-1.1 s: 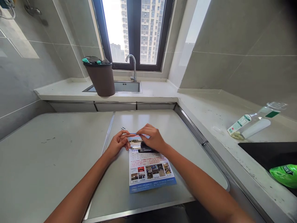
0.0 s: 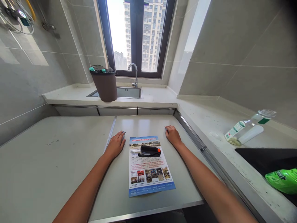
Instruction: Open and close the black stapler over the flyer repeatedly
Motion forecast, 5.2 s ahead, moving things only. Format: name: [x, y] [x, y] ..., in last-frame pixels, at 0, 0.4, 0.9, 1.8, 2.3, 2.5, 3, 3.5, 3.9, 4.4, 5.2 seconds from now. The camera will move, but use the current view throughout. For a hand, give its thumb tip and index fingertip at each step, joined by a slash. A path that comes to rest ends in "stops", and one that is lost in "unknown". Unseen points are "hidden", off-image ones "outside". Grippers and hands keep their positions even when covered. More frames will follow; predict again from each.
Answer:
silver strip of staples: [124, 132] [124, 132] [124, 135] [124, 140] [129, 141] [131, 145] [135, 148] [135, 148] hidden hidden hidden
left hand: [125, 140]/[125, 133] [126, 141]/[129, 135] [118, 142]/[125, 139] [124, 140]/[127, 139] [130, 141]/[132, 141] [133, 146]/[134, 143] [136, 151]/[136, 147] [136, 152]/[137, 150] [133, 145]/[134, 143] [136, 152]/[138, 149] [136, 153]/[139, 150]
right hand: [168, 131]/[164, 128] [167, 136]/[163, 133] [167, 136]/[164, 135] [165, 138]/[163, 134] [151, 151]/[147, 143] [148, 159]/[143, 146] [149, 156]/[144, 147] stops

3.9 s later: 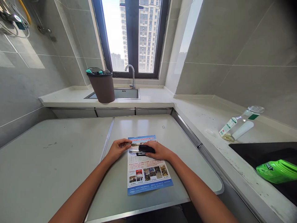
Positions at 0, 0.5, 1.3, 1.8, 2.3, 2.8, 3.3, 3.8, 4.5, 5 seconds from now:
black stapler: [146, 150] [146, 150] [146, 150] [146, 150] [146, 150] [146, 150] [146, 150] [146, 150] [147, 152] [156, 150]
blue and white printed flyer: [147, 163] [147, 163] [147, 163] [147, 163] [147, 163] [147, 163] [147, 163] [147, 163] [153, 162] [161, 159]
left hand: [131, 145]/[132, 143] [135, 151]/[136, 149] [135, 152]/[137, 150] [135, 153]/[136, 151] [135, 154]/[139, 152] [133, 154]/[137, 154] [130, 153]/[133, 153] [132, 153]/[132, 150] [129, 144]/[130, 145] [131, 144]/[132, 146]
right hand: [147, 155]/[142, 146] [147, 155]/[142, 147] [146, 155]/[142, 147] [147, 155]/[142, 147] [146, 155]/[142, 147] [146, 155]/[142, 146] [146, 155]/[142, 146] [145, 155]/[142, 149] [147, 157]/[144, 150] [156, 154]/[153, 147]

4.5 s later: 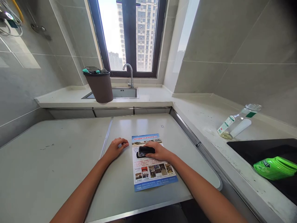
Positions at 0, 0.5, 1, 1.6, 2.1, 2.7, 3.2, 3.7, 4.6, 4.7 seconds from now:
black stapler: [146, 152] [155, 150] [142, 148] [157, 138] [153, 141] [153, 141] [152, 141] [156, 140] [143, 144] [138, 149]
blue and white printed flyer: [152, 161] [160, 159] [139, 165] [137, 164] [137, 166] [137, 166] [137, 167] [137, 166] [137, 169] [136, 169]
left hand: [128, 144]/[128, 145] [129, 144]/[131, 146] [129, 145]/[131, 142] [124, 141]/[127, 140] [125, 142]/[128, 141] [125, 142]/[128, 141] [125, 142]/[128, 141] [125, 143]/[128, 141] [124, 140]/[127, 137] [123, 139]/[125, 136]
right hand: [146, 156]/[143, 150] [155, 154]/[152, 147] [141, 151]/[139, 144] [157, 141]/[153, 135] [153, 141]/[148, 137] [152, 142]/[147, 138] [152, 142]/[146, 139] [152, 144]/[146, 142] [146, 147]/[144, 142] [141, 151]/[139, 146]

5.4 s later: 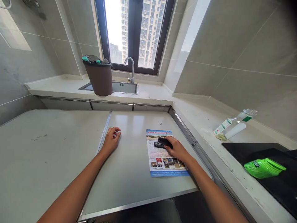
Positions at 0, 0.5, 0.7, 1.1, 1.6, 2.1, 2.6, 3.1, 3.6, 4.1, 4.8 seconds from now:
black stapler: [163, 144] [168, 144] [168, 144] [168, 144] [149, 145] [120, 145] [117, 145] stops
blue and white printed flyer: [163, 154] [167, 153] [167, 153] [167, 153] [150, 155] [118, 156] [115, 157] stops
left hand: [120, 133]/[121, 132] [119, 132]/[119, 132] [119, 132]/[120, 132] [115, 131]/[115, 130] [96, 128]/[94, 129] [95, 129]/[93, 130] [96, 130]/[94, 130] stops
right hand: [166, 146]/[163, 140] [170, 127]/[170, 128] [165, 129]/[165, 127] [161, 133]/[160, 125] [142, 134]/[141, 126] [118, 132]/[117, 125] [118, 132]/[119, 123] [136, 125]/[135, 131] [164, 130]/[167, 134] stops

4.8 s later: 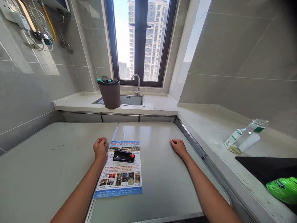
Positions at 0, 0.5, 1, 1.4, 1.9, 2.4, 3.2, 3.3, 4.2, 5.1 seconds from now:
black stapler: [124, 156] [124, 156] [124, 156] [124, 155] [151, 152] [151, 155] [152, 155] [152, 155] [152, 155] [150, 150]
blue and white printed flyer: [122, 168] [122, 168] [122, 168] [122, 168] [152, 163] [155, 166] stops
left hand: [107, 140]/[105, 140] [107, 140]/[105, 140] [107, 140]/[106, 140] [109, 140]/[107, 140] [110, 140]/[110, 140] [140, 161]/[144, 154] [139, 160]/[142, 156] [138, 160]/[142, 156] [139, 161]/[140, 145] [133, 143]/[139, 146]
right hand: [171, 140]/[175, 145] [169, 141]/[173, 146] [139, 152]/[138, 150] [126, 161]/[127, 157] [153, 157]/[151, 152] [151, 160]/[150, 155] [159, 153]/[157, 152] [160, 154]/[157, 152] [160, 153]/[157, 150] [157, 153]/[149, 150]

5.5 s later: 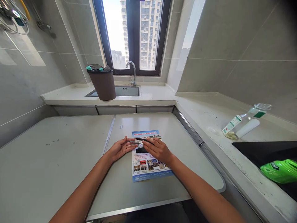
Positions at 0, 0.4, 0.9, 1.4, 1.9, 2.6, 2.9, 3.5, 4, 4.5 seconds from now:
black stapler: [143, 146] [153, 137] [150, 142] stops
silver strip of staples: hidden hidden hidden hidden hidden [140, 144] [140, 145] [164, 128] [165, 126] [165, 126]
left hand: [128, 136]/[135, 140] [128, 138]/[128, 135] [131, 138]/[131, 136] [138, 152]/[142, 146] [139, 153]/[143, 145] [138, 153]/[144, 143] [138, 154]/[143, 144] [120, 133]/[126, 139] [119, 132]/[121, 137] [120, 133]/[122, 138]
right hand: [148, 149]/[141, 149] [153, 140]/[153, 134] [150, 147]/[149, 141] [140, 156]/[137, 154] [142, 154]/[138, 154] [143, 152]/[140, 151] [143, 152]/[140, 152] [164, 128]/[163, 129] [165, 127]/[165, 124] [165, 133]/[166, 127]

